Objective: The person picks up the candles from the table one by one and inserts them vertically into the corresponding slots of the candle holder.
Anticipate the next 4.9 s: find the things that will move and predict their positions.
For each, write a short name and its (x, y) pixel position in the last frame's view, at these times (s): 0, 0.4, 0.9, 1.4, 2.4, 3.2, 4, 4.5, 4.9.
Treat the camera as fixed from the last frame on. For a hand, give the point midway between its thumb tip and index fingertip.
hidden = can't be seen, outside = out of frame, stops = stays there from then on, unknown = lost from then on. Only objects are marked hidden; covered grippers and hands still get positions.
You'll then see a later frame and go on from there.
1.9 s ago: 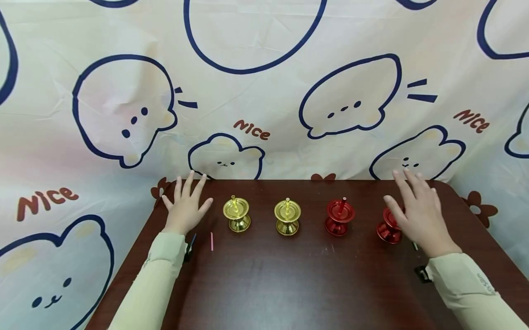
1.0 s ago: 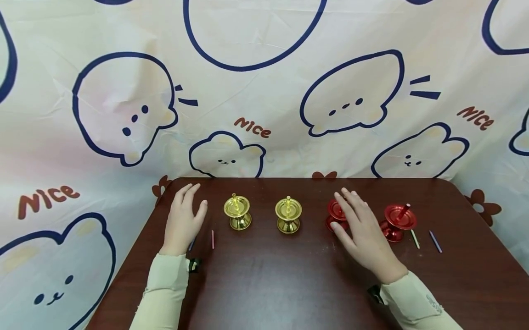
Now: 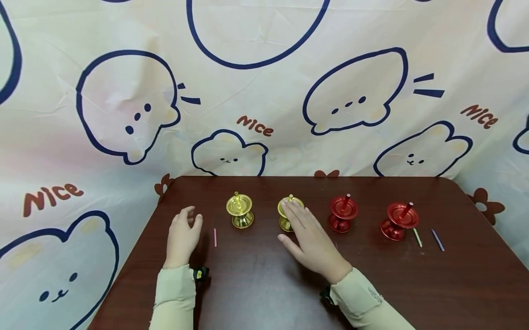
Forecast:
left hand: (191, 211) (195, 221) (191, 228) (192, 232) (193, 232) (193, 234) (193, 226) (201, 216) (203, 213)
right hand: (275, 221) (263, 222) (251, 220) (242, 215) (239, 214) unknown

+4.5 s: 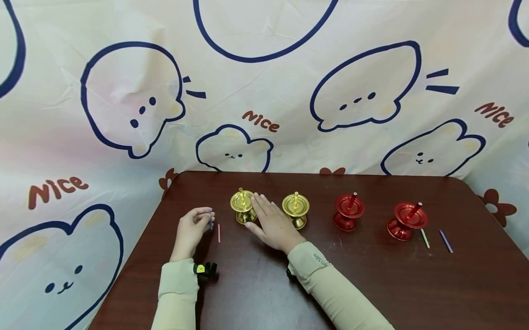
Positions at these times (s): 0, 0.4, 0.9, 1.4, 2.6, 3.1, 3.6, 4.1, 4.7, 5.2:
thin blue candle: (212, 225) (215, 219) (220, 217) (223, 209) (234, 189) (238, 184) stops
left hand: (205, 212) (207, 209) (212, 207) (216, 200) (227, 180) (231, 176) (232, 174) (234, 175) (234, 180) (235, 181)

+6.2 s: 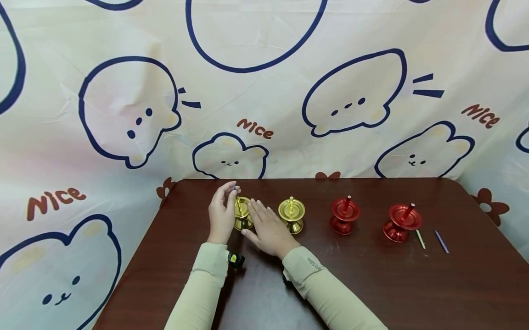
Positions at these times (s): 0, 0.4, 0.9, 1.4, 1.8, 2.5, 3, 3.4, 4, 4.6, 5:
left hand: (231, 186) (231, 186) (228, 187) (210, 189) (206, 196) (209, 206) (209, 216) (212, 221) (213, 229) stops
right hand: (240, 217) (240, 217) (239, 216) (240, 216) (239, 214) (271, 211) (289, 208) (292, 210) (291, 216) unknown

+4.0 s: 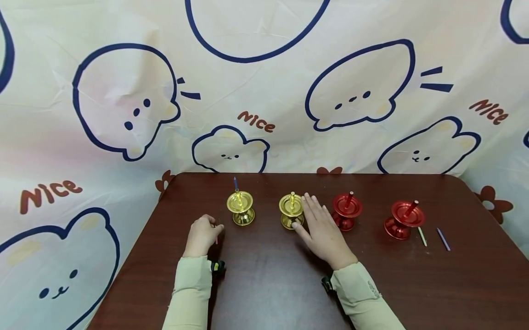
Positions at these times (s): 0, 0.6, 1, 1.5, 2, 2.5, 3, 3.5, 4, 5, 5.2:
thin pink candle: hidden hidden hidden hidden hidden (217, 234) (218, 227) (222, 220) (227, 215) (245, 209) (253, 208)
left hand: (213, 224) (214, 228) (213, 228) (210, 228) (213, 227) (212, 224) (213, 214) (217, 208) (221, 204) (240, 200) (249, 199)

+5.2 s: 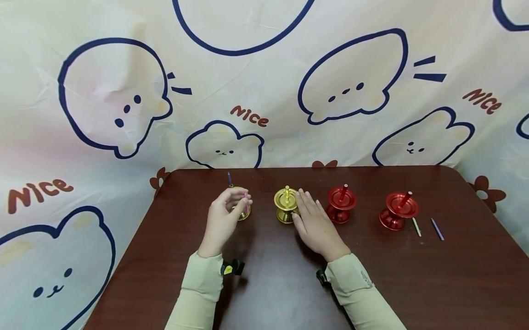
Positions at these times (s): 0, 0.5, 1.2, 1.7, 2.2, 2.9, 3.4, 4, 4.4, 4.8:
thin pink candle: (247, 204) (263, 193) (276, 183) (284, 179) (286, 179) (287, 180) stops
left hand: (243, 195) (257, 184) (270, 176) (277, 174) (281, 173) stops

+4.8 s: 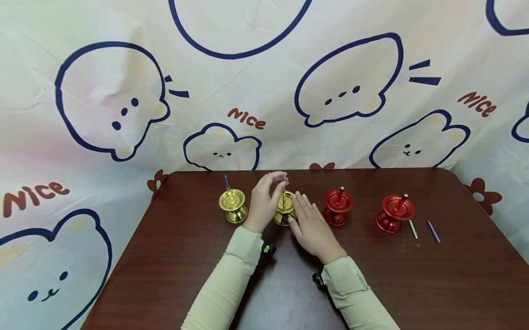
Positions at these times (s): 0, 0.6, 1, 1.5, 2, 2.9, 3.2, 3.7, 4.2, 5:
left hand: (281, 177) (277, 179) (271, 184) (281, 192) (310, 203) (330, 213) stops
right hand: (285, 207) (284, 207) (287, 204) (305, 194) (334, 188) (392, 186) (414, 190) (418, 208) (410, 217) (407, 227)

